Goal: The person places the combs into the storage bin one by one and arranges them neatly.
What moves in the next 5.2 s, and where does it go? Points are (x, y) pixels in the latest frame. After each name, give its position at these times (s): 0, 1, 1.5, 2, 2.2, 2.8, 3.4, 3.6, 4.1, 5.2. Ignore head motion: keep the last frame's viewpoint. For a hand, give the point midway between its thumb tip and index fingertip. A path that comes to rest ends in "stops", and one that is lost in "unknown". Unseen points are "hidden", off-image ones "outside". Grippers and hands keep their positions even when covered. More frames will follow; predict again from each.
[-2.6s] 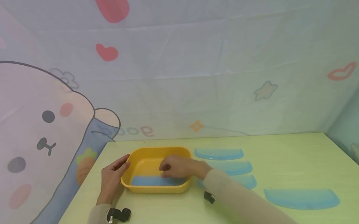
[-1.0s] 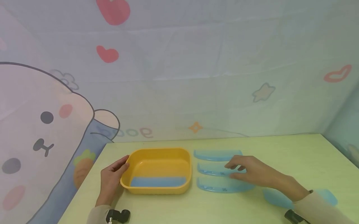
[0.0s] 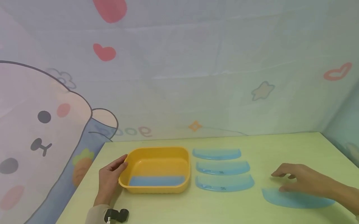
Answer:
translucent blue comb: (298, 200) (296, 192) (296, 192) (294, 187) (294, 186) (279, 168) (232, 160) (219, 157) (191, 157) (158, 172)
right hand: (268, 178) (297, 189) (303, 190) (301, 184) (302, 183) (284, 170) (239, 159) (227, 158) (202, 157) (173, 168)

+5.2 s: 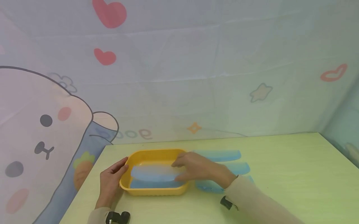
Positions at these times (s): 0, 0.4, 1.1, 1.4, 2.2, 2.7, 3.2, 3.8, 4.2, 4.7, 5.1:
translucent blue comb: (159, 174) (157, 178) (157, 181) stops
right hand: (173, 170) (171, 173) (170, 176) (169, 177) (170, 179) (170, 179) (170, 179) (168, 178) (168, 169) (196, 166) (212, 168)

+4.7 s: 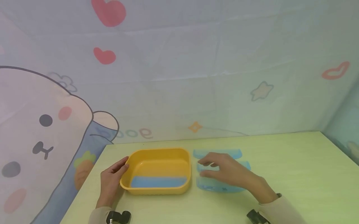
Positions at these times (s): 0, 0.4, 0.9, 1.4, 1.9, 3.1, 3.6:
translucent blue comb with printed logo: (222, 186) (222, 186) (222, 186) (226, 185) (225, 187) (227, 184) (224, 174)
right hand: (197, 166) (212, 168) (221, 171) (233, 177) (235, 182) (236, 178) (233, 171)

